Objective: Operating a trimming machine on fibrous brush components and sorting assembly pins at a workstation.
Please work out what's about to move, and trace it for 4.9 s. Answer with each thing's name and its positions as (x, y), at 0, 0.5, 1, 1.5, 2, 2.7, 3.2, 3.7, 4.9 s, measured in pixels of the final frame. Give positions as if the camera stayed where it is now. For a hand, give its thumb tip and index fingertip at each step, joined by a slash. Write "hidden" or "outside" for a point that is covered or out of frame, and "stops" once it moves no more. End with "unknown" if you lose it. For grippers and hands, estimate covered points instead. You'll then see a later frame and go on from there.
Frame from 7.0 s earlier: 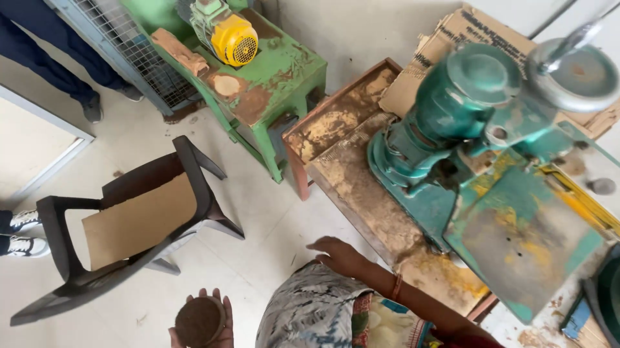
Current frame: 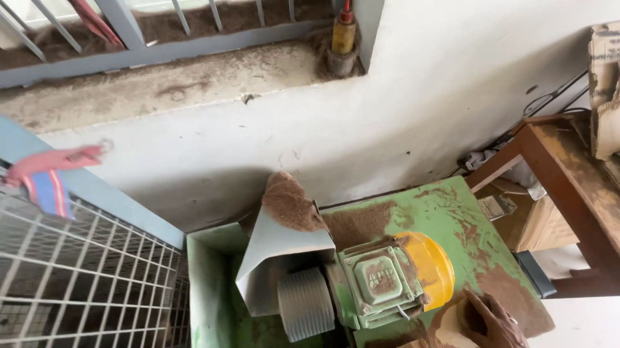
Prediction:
round brown fibre bundle in a ring: (472, 317) (435, 281) outside outside (308, 286) (300, 274) (306, 268) (305, 266) (296, 272)
right hand: (464, 328)/(468, 288) (420, 291)/(462, 266) outside outside (294, 291)/(296, 274) (286, 276)/(289, 256) (289, 267)/(294, 251) (288, 267)/(293, 251) (282, 280)/(285, 255)

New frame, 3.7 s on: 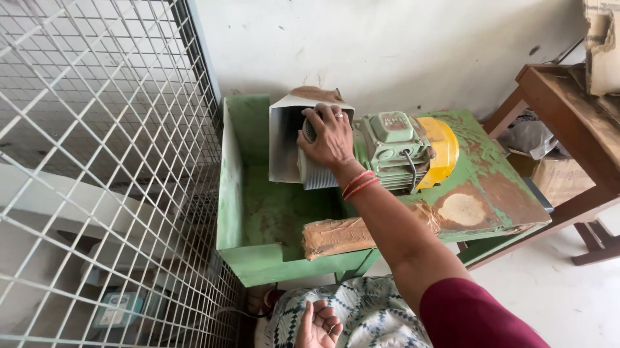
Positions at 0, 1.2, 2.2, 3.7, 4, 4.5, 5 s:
round brown fibre bundle in a ring: (314, 130) (306, 144) (306, 128) (304, 176) (313, 132) (305, 128) (308, 124)
right hand: (299, 135)/(303, 113) (293, 153)/(296, 124) (290, 133)/(293, 109) (295, 183)/(290, 159) (302, 137)/(306, 111) (292, 136)/(296, 113) (294, 133)/(298, 108)

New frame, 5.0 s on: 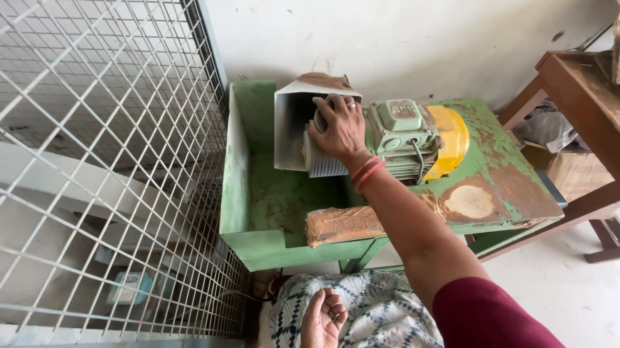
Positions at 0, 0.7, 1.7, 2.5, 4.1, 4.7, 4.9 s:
round brown fibre bundle in a ring: (325, 116) (330, 287) (323, 115) (322, 153) (359, 115) (348, 237) (382, 192)
left hand: (319, 293)/(330, 293) (323, 295)/(322, 259) (351, 274)/(344, 254) (354, 276)/(357, 265) (324, 242)/(335, 234) (321, 230)/(345, 221) (310, 223)/(341, 212)
right hand: (311, 125)/(316, 99) (334, 309)/(312, 264) (310, 121)/(315, 100) (310, 155)/(310, 131) (343, 118)/(349, 108) (348, 252)/(344, 211) (373, 205)/(379, 166)

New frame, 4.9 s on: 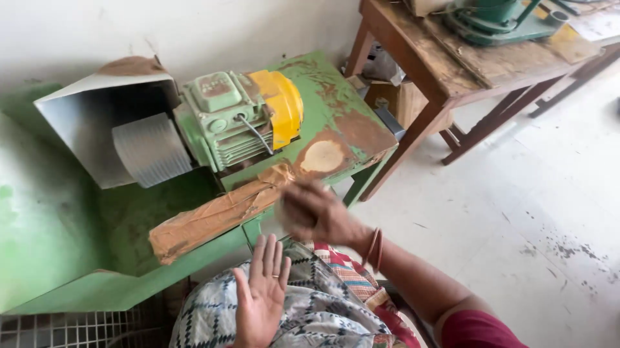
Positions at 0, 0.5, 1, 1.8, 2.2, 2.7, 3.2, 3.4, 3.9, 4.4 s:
round brown fibre bundle in a ring: (298, 211) (344, 146) (342, 157) (183, 156) (201, 182) (188, 183) (195, 160) (182, 167) (191, 179) (193, 172)
left hand: (232, 266)/(266, 237) (196, 298)/(226, 268) (199, 303)/(232, 275) (218, 297)/(253, 283) (210, 297)/(244, 281) (207, 295)/(242, 280) (205, 293)/(239, 279) (209, 293)/(244, 280) (209, 292)/(243, 279) (209, 290)/(242, 275)
right hand: (294, 227)/(288, 185) (320, 155)/(332, 123) (326, 160)/(326, 138) (151, 178)/(139, 154) (169, 205)/(154, 177) (156, 201)/(139, 174) (164, 183)/(154, 155) (151, 190)/(136, 160) (160, 198)/(149, 171) (162, 193)/(152, 167)

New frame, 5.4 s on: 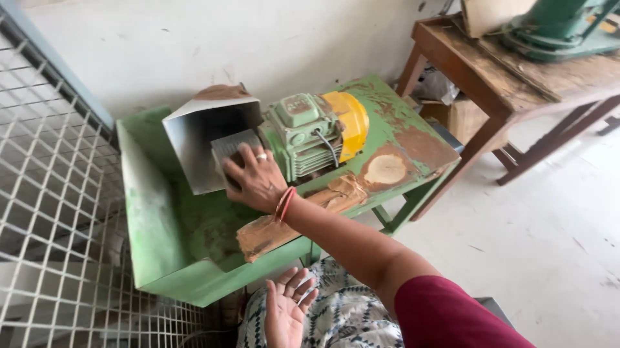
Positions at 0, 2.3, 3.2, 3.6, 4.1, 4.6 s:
round brown fibre bundle in a ring: (242, 168) (385, 196) (473, 189) (613, 183) outside outside
right hand: (229, 186)/(225, 163) (452, 121)/(450, 123) (476, 203)/(483, 170) (619, 186)/outside outside unknown

